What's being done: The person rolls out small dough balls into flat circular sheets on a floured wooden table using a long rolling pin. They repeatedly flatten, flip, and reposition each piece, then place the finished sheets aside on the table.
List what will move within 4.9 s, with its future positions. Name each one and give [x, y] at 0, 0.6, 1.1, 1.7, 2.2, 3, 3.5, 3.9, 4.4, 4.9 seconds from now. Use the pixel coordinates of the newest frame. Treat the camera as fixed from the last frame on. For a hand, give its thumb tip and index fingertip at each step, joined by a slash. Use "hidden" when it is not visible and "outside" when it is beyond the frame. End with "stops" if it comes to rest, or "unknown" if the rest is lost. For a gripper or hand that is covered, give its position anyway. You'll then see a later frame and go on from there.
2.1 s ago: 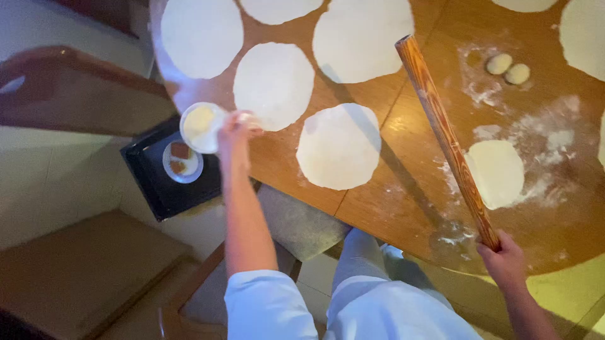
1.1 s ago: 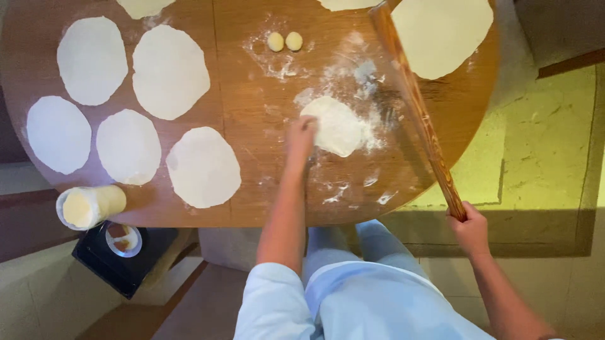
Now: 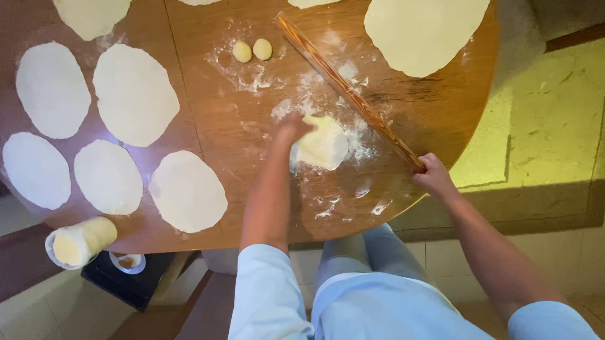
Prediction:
long wooden rolling pin: [367, 111] [368, 113] [370, 108] [432, 159] [427, 160] [421, 202] [425, 175] [440, 138] [440, 149] [425, 179]
flat round dough sheet: [321, 143] [238, 145] [319, 126] [324, 131] [323, 135] [323, 134] [328, 130] [331, 112] [331, 112] [327, 116]
left hand: [313, 129]/[304, 120] [233, 130]/[237, 118] [347, 147]/[344, 147] [322, 174]/[325, 173] [343, 87]/[333, 69] [306, 187]/[296, 172] [329, 138]/[317, 116] [364, 61]/[339, 36] [374, 43]/[371, 18] [341, 134]/[321, 114]
right hand: [416, 179]/[414, 169] [415, 180]/[415, 170] [418, 178]/[416, 167] [463, 185]/[464, 179] [458, 176]/[463, 170] [436, 218]/[445, 216] [445, 196]/[452, 190] [461, 162]/[474, 159] [466, 177]/[466, 172] [446, 195]/[450, 192]

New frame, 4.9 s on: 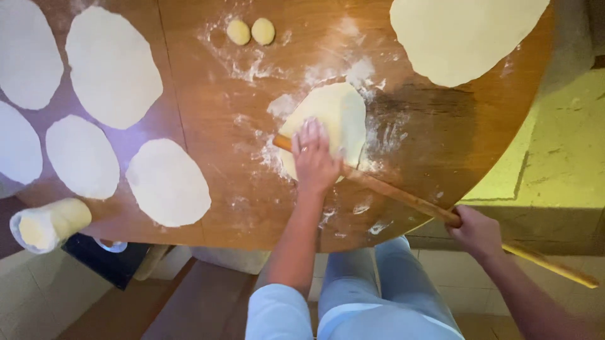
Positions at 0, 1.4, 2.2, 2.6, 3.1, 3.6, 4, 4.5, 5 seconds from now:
long wooden rolling pin: [430, 210] [393, 191] [460, 218] [377, 205] [323, 207] [365, 229] [446, 197] [476, 126] [463, 150]
flat round dough sheet: [325, 131] [332, 135] [407, 120] [363, 143] [333, 142] stops
left hand: [341, 148]/[321, 122] [339, 145]/[321, 120] [325, 166]/[331, 168] [305, 149]/[316, 148] [271, 138]/[286, 136] [261, 163]/[264, 152] [309, 156]/[305, 133] [324, 87]/[318, 71] [342, 143]/[315, 129]
right hand: [450, 225]/[455, 221] [431, 236]/[432, 223] [490, 282]/[488, 311] [382, 280]/[398, 272] [335, 273]/[342, 260] [380, 273]/[389, 255] [460, 199]/[457, 187] [506, 133]/[496, 114] [500, 152]/[496, 139]

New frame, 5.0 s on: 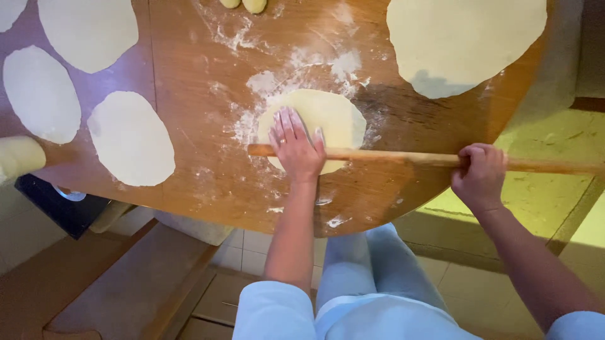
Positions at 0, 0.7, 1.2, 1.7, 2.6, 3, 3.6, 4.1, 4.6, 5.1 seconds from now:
long wooden rolling pin: [430, 160] [425, 199] [428, 158] [444, 109] [380, 164] [369, 174] [358, 183] [353, 192] [375, 176] [370, 183]
flat round dough sheet: [312, 130] [311, 136] [313, 134] [315, 126] [315, 126] [315, 124] [317, 124] [330, 125] [330, 107] [314, 119]
left hand: [316, 130]/[291, 109] [299, 199]/[284, 184] [317, 132]/[298, 107] [349, 7]/outside [272, 159]/[265, 162] [268, 134]/[266, 137] [280, 143]/[272, 143] [320, 122]/[319, 111] [291, 163]/[294, 161] [290, 179]/[293, 177]
right hand: [465, 168]/[464, 155] [459, 206]/[469, 195] [468, 174]/[475, 164] [502, 141]/[503, 132] [422, 236]/[429, 231] [406, 239]/[415, 235] [393, 249]/[401, 241] [377, 252]/[386, 246] [406, 253]/[409, 256] [403, 246]/[406, 255]

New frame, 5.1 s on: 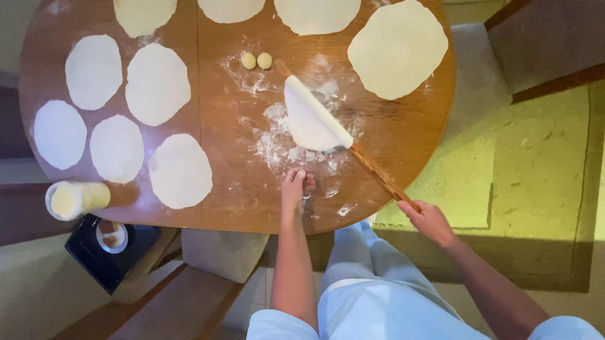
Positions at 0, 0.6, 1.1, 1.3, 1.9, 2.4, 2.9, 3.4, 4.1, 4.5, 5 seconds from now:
long wooden rolling pin: [364, 159] [295, 182] [252, 70] [230, 62] [249, 62] [266, 118] [283, 151] [245, 161] [245, 162] [318, 152] [351, 119]
flat round dough sheet: [314, 118] [235, 156] [206, 28] [190, 26] [206, 16] [204, 54] [206, 59] stops
left hand: [304, 172]/[305, 171] [270, 199]/[273, 196] [237, 179]/[242, 181] [245, 173]/[249, 174] [246, 173]/[249, 174] [249, 175]/[252, 176] [164, 167]/[162, 162] [82, 191]/[78, 191] [86, 170]/[81, 167] [269, 141]/[270, 130] [319, 160]/[315, 143]
right hand: [401, 200]/[407, 214] [337, 216]/[340, 220] [277, 101]/[284, 101] [263, 95]/[267, 103] [278, 104]/[287, 92] [285, 134]/[285, 121] [308, 171]/[308, 156] [274, 178]/[273, 166] [278, 179]/[278, 167] [337, 183]/[340, 173] [373, 142]/[367, 168]

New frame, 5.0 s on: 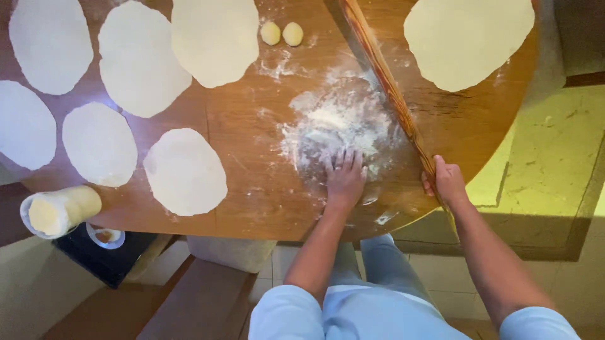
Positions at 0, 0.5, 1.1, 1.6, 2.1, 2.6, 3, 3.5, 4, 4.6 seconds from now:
long wooden rolling pin: [406, 123] [410, 129] [402, 118] [398, 114] [409, 126] [412, 132] [408, 129] [396, 150] [405, 177] [430, 201]
small dough ball: [293, 34] [293, 34] [321, 92] [341, 135] [340, 130] [342, 129] [339, 133] [344, 123] stops
left hand: [364, 170]/[361, 151] [374, 176]/[373, 154] [305, 55]/[299, 29] [340, 155]/[334, 135] [336, 157]/[337, 143] [356, 148]/[344, 140] [337, 140]/[328, 124] [311, 152]/[310, 145] [318, 100]/[335, 68] [317, 143]/[305, 120]
right hand: [435, 154]/[424, 183] [435, 157]/[426, 187] [440, 159]/[429, 189] [432, 159]/[424, 185] [436, 159]/[424, 186] [434, 160]/[425, 183] [437, 160]/[427, 187] [449, 192]/[446, 220] [457, 205]/[446, 212] [442, 222]/[450, 222]

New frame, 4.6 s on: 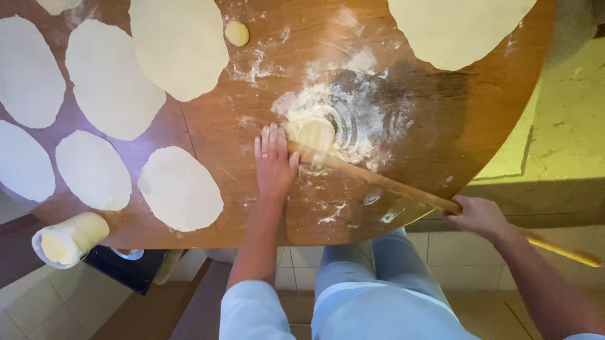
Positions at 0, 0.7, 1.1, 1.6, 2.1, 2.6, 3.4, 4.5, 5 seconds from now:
long wooden rolling pin: [430, 199] [436, 206] [435, 227] [435, 227] [452, 165] [451, 202] [456, 159] [425, 214] [422, 207]
small dough ball: [316, 136] [316, 136] [320, 150] [346, 141] [341, 139] [341, 139] [341, 139] [341, 139] [331, 143]
left hand: [298, 151]/[282, 127] [298, 155]/[283, 131] [311, 134]/[314, 135] [327, 142]/[327, 141] [334, 64]/[336, 39] [315, 169]/[300, 145] [366, 50]/[342, 19] [302, 133]/[296, 129] [312, 125]/[307, 123]
right hand: [448, 216]/[457, 214] [445, 222]/[452, 215] [446, 239]/[456, 237] [447, 238]/[460, 234] [480, 186]/[488, 184] [462, 210]/[469, 207] [484, 181]/[495, 182] [430, 225]/[441, 218] [427, 221]/[435, 212]

